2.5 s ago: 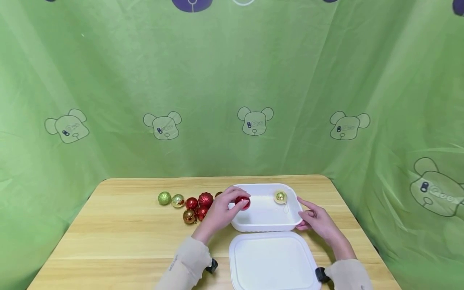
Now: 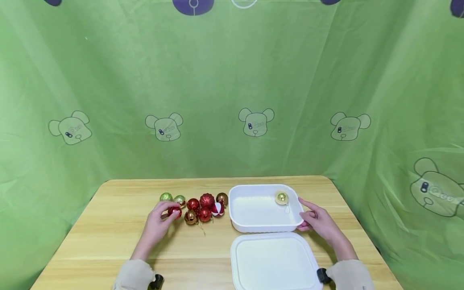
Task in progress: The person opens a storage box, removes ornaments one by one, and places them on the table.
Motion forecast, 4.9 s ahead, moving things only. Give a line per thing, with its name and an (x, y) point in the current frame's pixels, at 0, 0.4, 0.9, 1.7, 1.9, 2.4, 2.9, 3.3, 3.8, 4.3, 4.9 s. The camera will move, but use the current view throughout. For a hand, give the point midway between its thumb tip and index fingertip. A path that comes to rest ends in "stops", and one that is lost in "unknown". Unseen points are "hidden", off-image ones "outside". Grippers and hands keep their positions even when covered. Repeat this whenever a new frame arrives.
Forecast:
left hand: (191, 207) (191, 209) (192, 211) (192, 212) (192, 212) (191, 209) (201, 203) (229, 197) (273, 194) (299, 198) (295, 202)

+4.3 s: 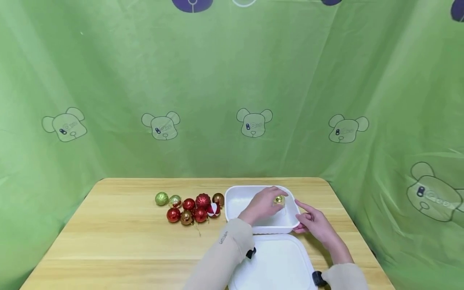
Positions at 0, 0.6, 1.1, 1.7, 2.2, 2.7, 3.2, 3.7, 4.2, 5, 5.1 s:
shiny gold ball ornament: (278, 200) (276, 203) (274, 207) (273, 207) (264, 206) (255, 205) (247, 203) (233, 205) (217, 205) (191, 211) (187, 211)
left hand: (296, 199) (292, 204) (288, 207) (291, 207) (281, 205) (274, 204) (264, 203) (251, 203) (236, 204) (210, 208) (207, 209)

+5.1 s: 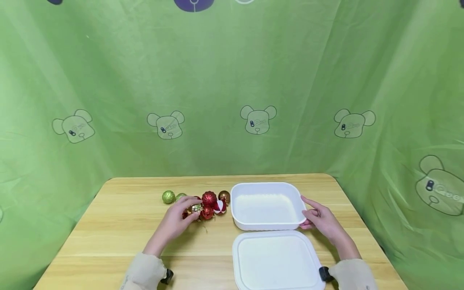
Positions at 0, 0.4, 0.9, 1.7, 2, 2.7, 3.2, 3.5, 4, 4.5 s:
shiny gold ball ornament: (194, 209) (184, 210) (175, 208) (164, 207) (163, 208) (164, 211) (164, 213) (165, 213) stops
left hand: (213, 206) (201, 206) (192, 204) (182, 202) (181, 203) (180, 206) (180, 207) stops

